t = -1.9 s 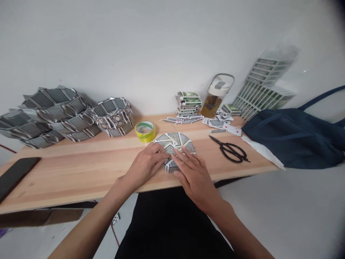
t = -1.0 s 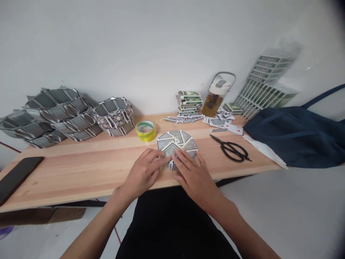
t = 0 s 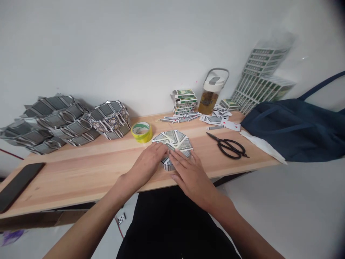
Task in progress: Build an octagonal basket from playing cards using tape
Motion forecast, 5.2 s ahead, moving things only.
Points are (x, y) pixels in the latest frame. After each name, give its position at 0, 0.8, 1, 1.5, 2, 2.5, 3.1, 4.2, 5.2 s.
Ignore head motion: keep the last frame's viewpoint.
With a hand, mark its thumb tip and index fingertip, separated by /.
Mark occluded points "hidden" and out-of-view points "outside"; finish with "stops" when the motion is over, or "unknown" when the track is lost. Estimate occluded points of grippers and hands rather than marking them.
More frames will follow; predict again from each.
black scissors: (227, 146) (223, 144) (228, 145) (204, 162) (191, 162) (188, 161) (188, 168) (239, 148) (239, 148)
left hand: (167, 155)/(166, 159) (165, 151)/(164, 157) (165, 151)/(163, 157) (165, 152)/(164, 158) (164, 152)/(164, 157) (164, 152)/(164, 156) (163, 149)/(164, 153) (159, 172)/(171, 165) (153, 112)/(155, 114)
right hand: (174, 172)/(167, 156) (223, 145)/(231, 149) (227, 148)/(233, 150) (203, 165)/(203, 160) (191, 164)/(198, 163) (187, 166)/(198, 164) (190, 171)/(198, 168) (201, 158)/(194, 143) (199, 114)/(193, 117)

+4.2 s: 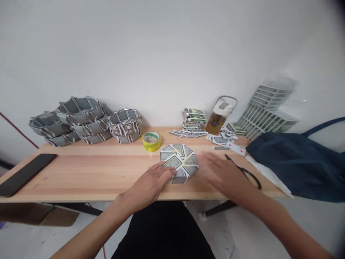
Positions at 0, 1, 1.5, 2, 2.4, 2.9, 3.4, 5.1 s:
octagonal playing-card basket: (180, 163) (179, 163) (179, 163) (179, 163) (179, 163) (179, 163) (183, 157) (175, 139)
left hand: (166, 181)/(178, 177) (165, 124)/(166, 126) (170, 132)/(169, 128) unknown
right hand: (207, 175)/(202, 159) (209, 133)/(201, 135) (210, 132)/(203, 137) (209, 134)/(203, 139) (209, 135)/(202, 140) (189, 147)/(185, 141) (201, 140)/(192, 135) (183, 140)/(180, 144)

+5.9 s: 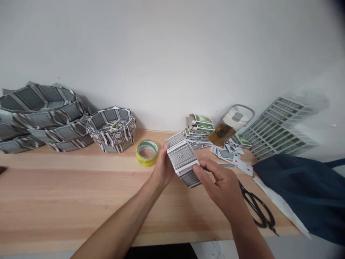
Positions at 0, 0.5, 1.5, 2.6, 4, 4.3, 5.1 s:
octagonal playing-card basket: (184, 160) (196, 169) (198, 174) (194, 169) (197, 167) (195, 166) (200, 164)
right hand: (195, 167)/(193, 174) (191, 181)/(190, 190) (218, 150)/(209, 144) (219, 153)/(206, 148) (213, 163)/(208, 148) (218, 157)/(213, 146) unknown

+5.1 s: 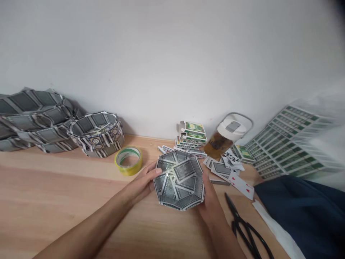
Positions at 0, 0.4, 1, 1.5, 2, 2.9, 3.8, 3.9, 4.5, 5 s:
octagonal playing-card basket: (180, 180) (178, 180) (175, 178) (172, 181) (171, 178) (169, 200) (167, 203) stops
left hand: (163, 170)/(170, 160) (161, 165)/(168, 158) (162, 166)/(167, 158) (155, 159)/(168, 166) (157, 160)/(165, 157) (160, 163)/(169, 164) (159, 168)/(163, 177) (160, 168)/(163, 176) (156, 162)/(164, 167) (125, 171)/(131, 164)

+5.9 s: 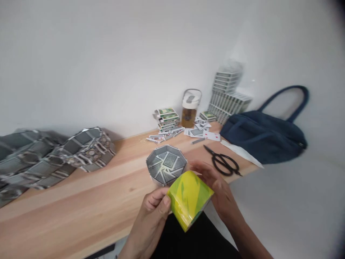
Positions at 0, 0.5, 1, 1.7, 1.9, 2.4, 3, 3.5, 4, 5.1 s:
octagonal playing-card basket: (167, 165) (167, 165) (167, 165) (167, 165) (167, 165) (167, 165) (167, 165) (167, 165) (169, 163) (127, 160)
yellow-green tape roll: (190, 199) (203, 202) (202, 210) (212, 225) (209, 225) (209, 225) (209, 228) (210, 229) (227, 224) (169, 154)
left hand: (171, 197)/(178, 193) (193, 203)/(189, 182) (185, 196)/(192, 187) (202, 218)/(204, 201) (197, 216)/(200, 197) (202, 226)/(200, 200) (203, 222)/(204, 204) (202, 224)/(204, 200) (170, 183)/(169, 178) (158, 150)/(160, 146)
right hand: (217, 179)/(197, 165) (214, 190)/(206, 186) (219, 199)/(208, 198) (227, 208)/(215, 214) (228, 223)/(216, 219) (222, 214)/(223, 225) (218, 218)/(223, 232) (231, 221)/(225, 231) (249, 212)/(244, 222) (166, 134)/(167, 148)

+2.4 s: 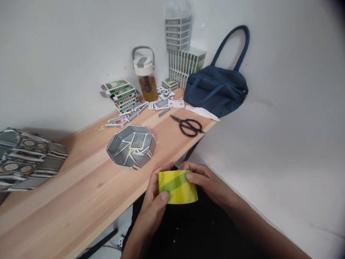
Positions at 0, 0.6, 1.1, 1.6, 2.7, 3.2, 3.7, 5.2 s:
octagonal playing-card basket: (131, 147) (131, 147) (131, 147) (132, 145) (78, 160) stops
yellow-green tape roll: (177, 186) (177, 189) (178, 190) (191, 180) (124, 136) (126, 126) (128, 121) (130, 122)
left hand: (167, 192)/(167, 169) (169, 188)/(171, 170) (166, 191)/(170, 168) (135, 165)/(135, 161) (112, 136)/(114, 131) (129, 124)/(125, 127) (126, 123)/(126, 126) (128, 122)/(129, 128)
right hand: (185, 174)/(188, 181) (181, 179)/(188, 187) (191, 177)/(189, 186) (204, 163)/(203, 171) (115, 113)/(124, 130) (121, 105)/(126, 119) (126, 99)/(125, 112) (132, 97)/(124, 116)

